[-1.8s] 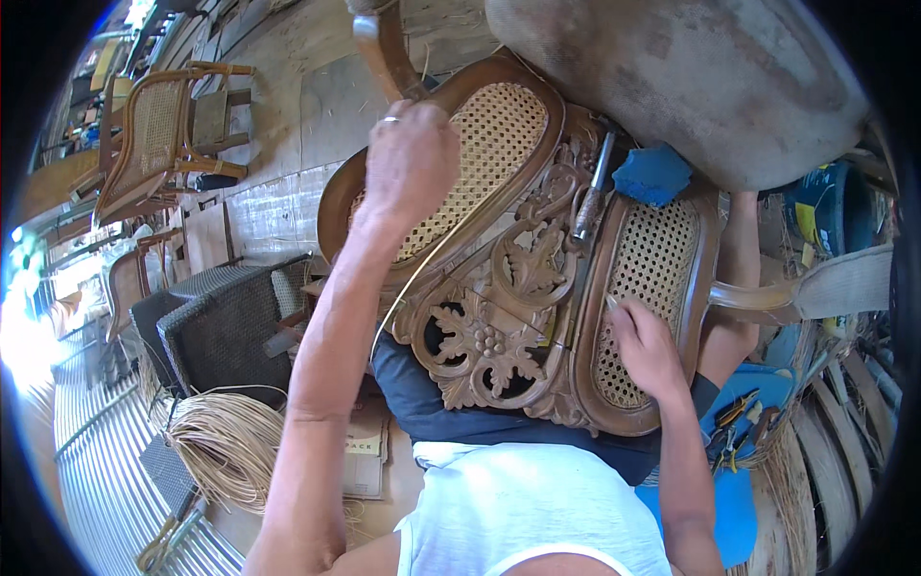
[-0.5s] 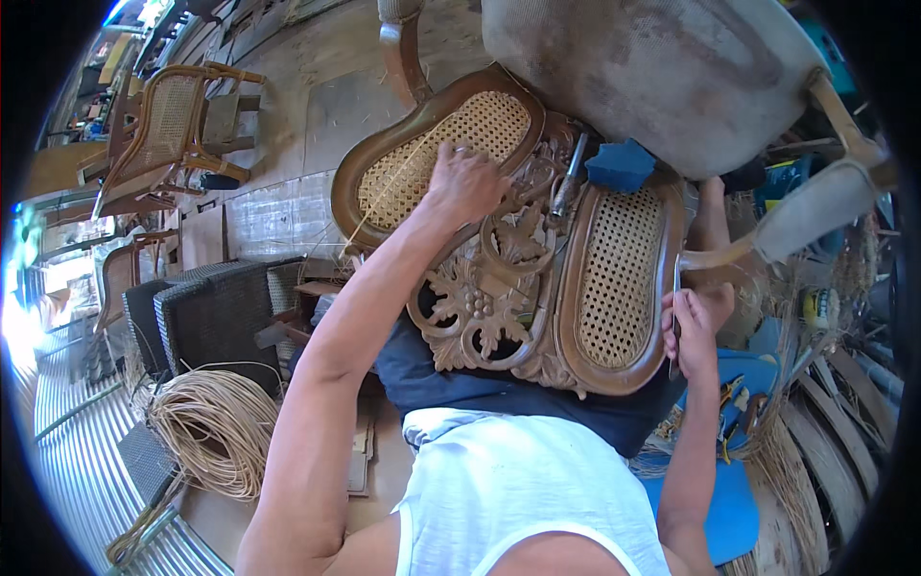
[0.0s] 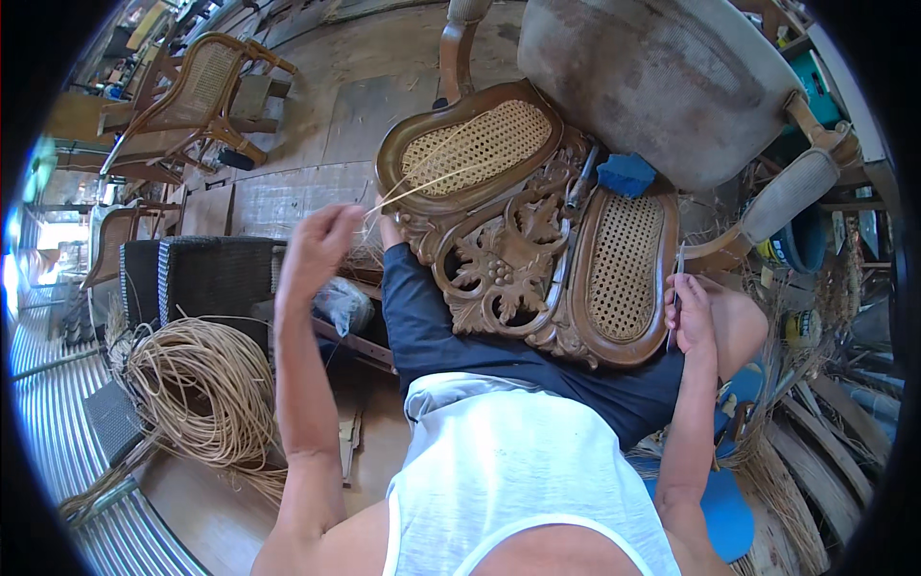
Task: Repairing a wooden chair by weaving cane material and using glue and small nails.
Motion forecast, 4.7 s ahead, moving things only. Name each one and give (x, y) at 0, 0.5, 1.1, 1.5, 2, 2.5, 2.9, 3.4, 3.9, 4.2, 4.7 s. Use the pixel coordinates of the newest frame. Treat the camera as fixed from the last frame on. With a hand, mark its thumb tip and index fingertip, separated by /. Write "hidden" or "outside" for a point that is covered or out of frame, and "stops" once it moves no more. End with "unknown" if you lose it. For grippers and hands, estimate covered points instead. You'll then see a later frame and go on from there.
small steel knife: (676, 288) (688, 289) (689, 291) (691, 288) (705, 346) (713, 399) (716, 393) (690, 326) (633, 224) (618, 219) (618, 226)
long thin cane strand: (391, 196) (367, 212) (385, 191) (341, 149) hidden hidden hidden hidden (434, 162) (401, 188) (412, 178)
left hand: (360, 219)/(355, 214) (328, 266)/(320, 261) (370, 208)/(363, 205) (240, 187)/(236, 194) (304, 148)/(297, 133) (383, 115)/(378, 96) (348, 170)/(344, 152) (385, 166)/(384, 144) (425, 216)/(424, 197) (399, 245)/(397, 228) (415, 227)/(414, 208)
right hand: (681, 273)/(671, 280) (695, 270)/(682, 271) (695, 278)/(681, 278) (695, 277)/(681, 277) (732, 370)/(724, 358) (700, 406)/(698, 399) (715, 381)/(713, 380) (703, 384)/(701, 380) (631, 255)/(633, 239) (615, 263)/(622, 243) (609, 268)/(619, 251)

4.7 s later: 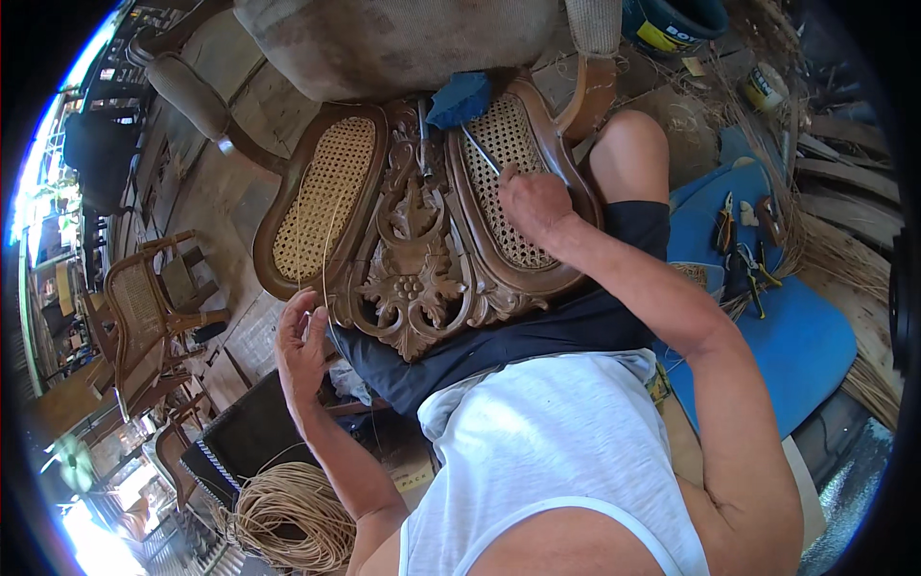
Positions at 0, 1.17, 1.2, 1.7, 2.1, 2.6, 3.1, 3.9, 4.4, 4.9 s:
long thin cane strand: (301, 266) (288, 236) (286, 238) (305, 261) (320, 278) stops
left hand: (319, 310)/(312, 293) (310, 287)/(311, 270) (310, 288)/(309, 271) (366, 294)/(358, 278) (379, 325)/(369, 311) (374, 328)/(363, 312) (460, 299)/(448, 276) (488, 310)/(465, 271) (449, 294)/(427, 269) (454, 290)/(436, 255)
right hand: (515, 194)/(512, 171) (685, 290)/(684, 281) (684, 289)/(683, 280) (672, 289)/(676, 279) (677, 261)/(665, 243) (677, 261)/(668, 245) (697, 262)/(687, 254) (476, 272)/(465, 251) (438, 265)/(427, 251) (455, 261)/(448, 247)

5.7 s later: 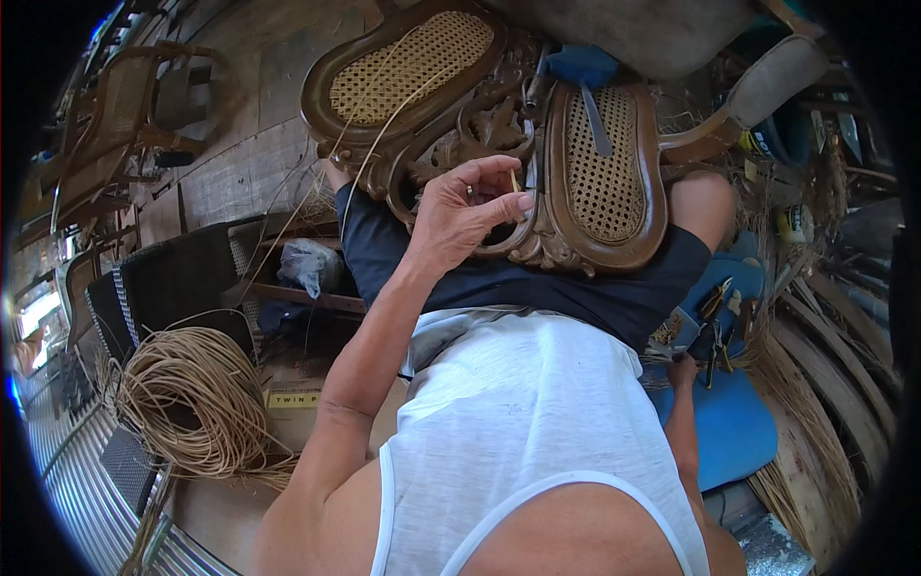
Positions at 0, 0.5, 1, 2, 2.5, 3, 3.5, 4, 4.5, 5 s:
long thin cane strand: (337, 144) (337, 144) (337, 144) (337, 144) (337, 144) (337, 144) (337, 144) (403, 67) (407, 58) (401, 41)
small wooden peg: (514, 181) hidden hidden (429, 92) (432, 51) (436, 41) (444, 31) (417, 30) stops
left hand: (525, 203)/(518, 166) (559, 230)/(561, 188) (525, 255)/(538, 224) (417, 101)/(423, 87) (427, 56)/(423, 54) (433, 47)/(430, 43) (426, 31)/(413, 20) (408, 48)/(409, 42) (405, 35)/(405, 34) (400, 13)/(392, 11)
right hand: (673, 357)/(676, 351) (623, 224)/(605, 220) (533, 234)/(527, 238) (432, 98)/(439, 108) (437, 47)/(437, 55) (445, 39)/(441, 42) (449, 30)/(448, 33) (421, 26)/(423, 24) stops

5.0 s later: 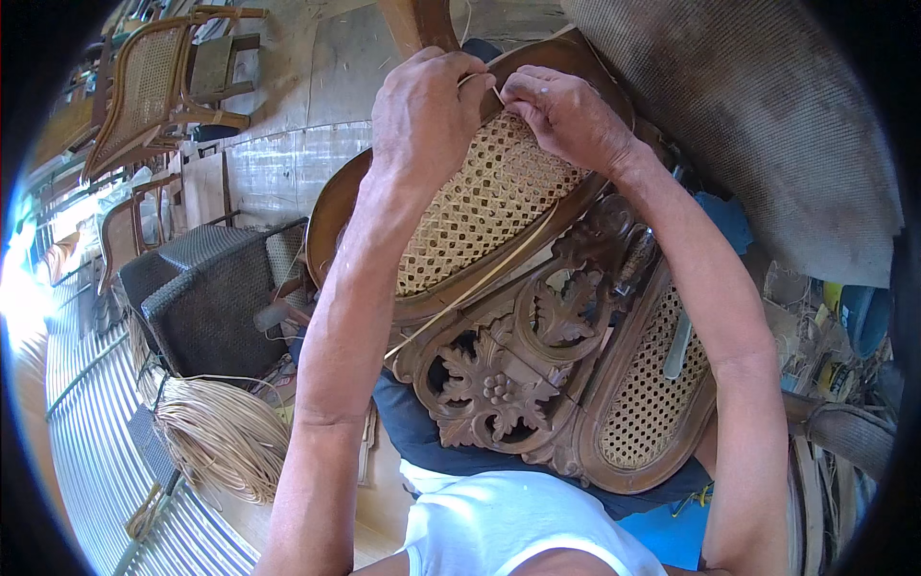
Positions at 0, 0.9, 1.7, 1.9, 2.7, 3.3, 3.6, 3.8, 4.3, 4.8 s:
long thin cane strand: (489, 85) (449, 149) (464, 139) (454, 134) (483, 85) (499, 85) (504, 81) (512, 82) (513, 85) (523, 82)
left hand: (484, 81)/(472, 69) (459, 163)/(433, 150) (483, 150)/(450, 135) (477, 128)/(455, 124) (461, 88)/(446, 86) (468, 89)/(460, 89) (476, 77)/(467, 80) (484, 77)/(475, 81) stops

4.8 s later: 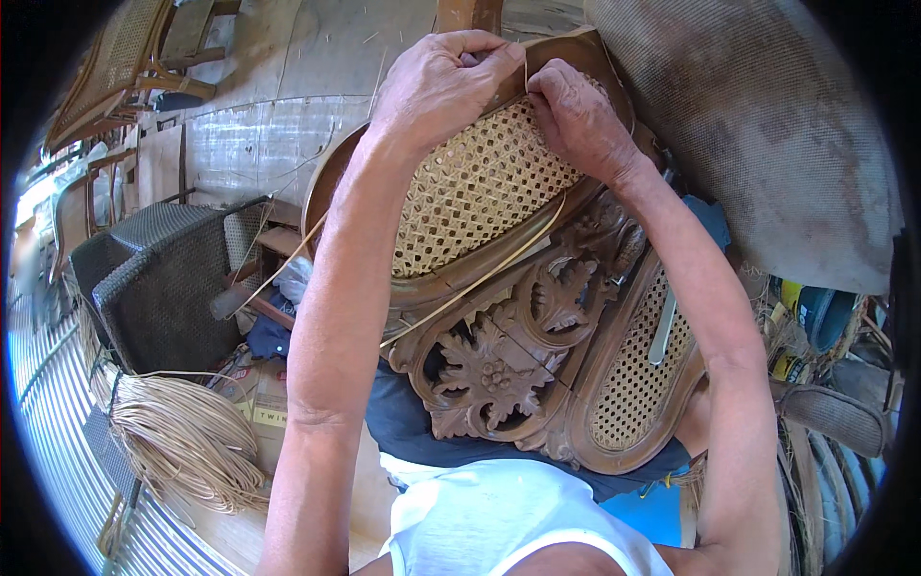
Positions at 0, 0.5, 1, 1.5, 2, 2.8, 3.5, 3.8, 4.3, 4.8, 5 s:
small metal-shafted hammer: (630, 245) (630, 245) (630, 245) (630, 245) (630, 245) (630, 245) (630, 245) (630, 245) (660, 224) (582, 189) (566, 181)
long thin cane strand: (525, 72) (524, 86) (524, 88) (522, 95) (499, 107) (501, 104) (494, 99) (494, 101) (500, 99) stops
left hand: (519, 59)/(499, 61) (515, 78)/(502, 82) (510, 74)/(502, 69) (501, 82)/(480, 89) (479, 118)/(454, 115) (491, 121)/(473, 107) (491, 105)/(476, 93) (502, 104)/(489, 92) (495, 103)/(479, 88) (490, 105)/(475, 87) (488, 105)/(482, 91)
right hand: (534, 99)/(538, 91) (543, 99)/(540, 89) (544, 104)/(536, 91) (543, 105)/(537, 95) (526, 111)/(525, 104) (535, 106)/(538, 89) (519, 102)/(520, 87) (580, 147)/(592, 128) (643, 216)/(640, 223) (551, 240)/(567, 218) (534, 233)/(562, 203)

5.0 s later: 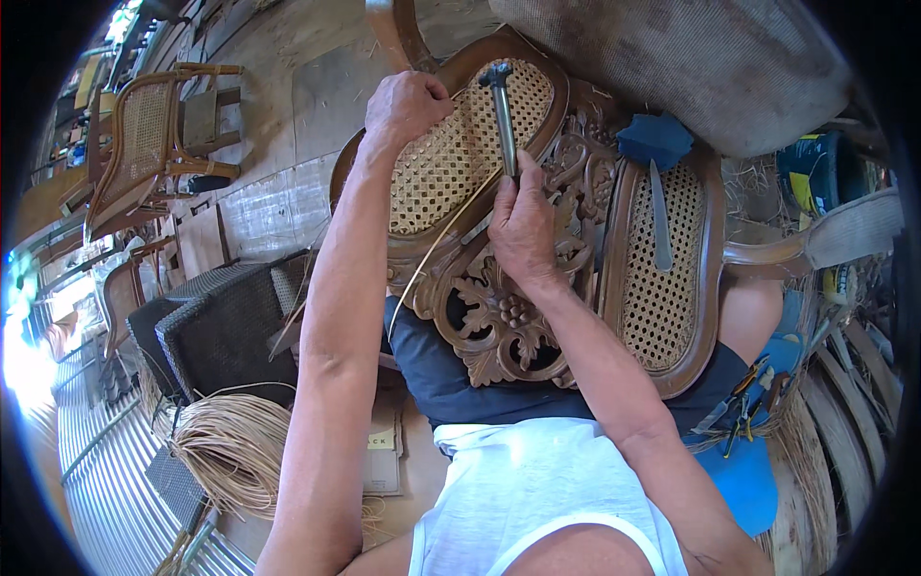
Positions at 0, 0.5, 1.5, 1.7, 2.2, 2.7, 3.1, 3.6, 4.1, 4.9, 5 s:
small steel knife: (659, 215) (659, 215) (659, 215) (659, 215) (644, 183) (652, 184) (513, 103) (487, 101) (490, 101) (589, 185) (622, 213)
small metal-shafted hammer: (505, 127) (499, 120) (504, 118) (530, 123) (583, 142) stops
long thin cane strand: (453, 96) (459, 95) (462, 108) (458, 110) (383, 199) (400, 217) stops
left hand: (447, 106)/(441, 99) (449, 107)/(444, 98) (451, 107)/(440, 102) (450, 112)/(440, 103) (443, 104)/(432, 93) (442, 103)/(416, 106) (451, 93)/(421, 109) (450, 88)/(422, 112) (451, 89)/(430, 110) (447, 77)/(417, 101) (448, 76)/(411, 97)
right hand: (507, 181)/(522, 152) (509, 169)/(519, 141) (512, 167)/(518, 138) (540, 169)/(547, 151) (626, 197)/(645, 186) (634, 159)/(628, 162) (507, 89)/(513, 96) (477, 89)/(498, 96) (479, 91)/(496, 97) (519, 205)/(551, 201) (556, 248)/(588, 241)

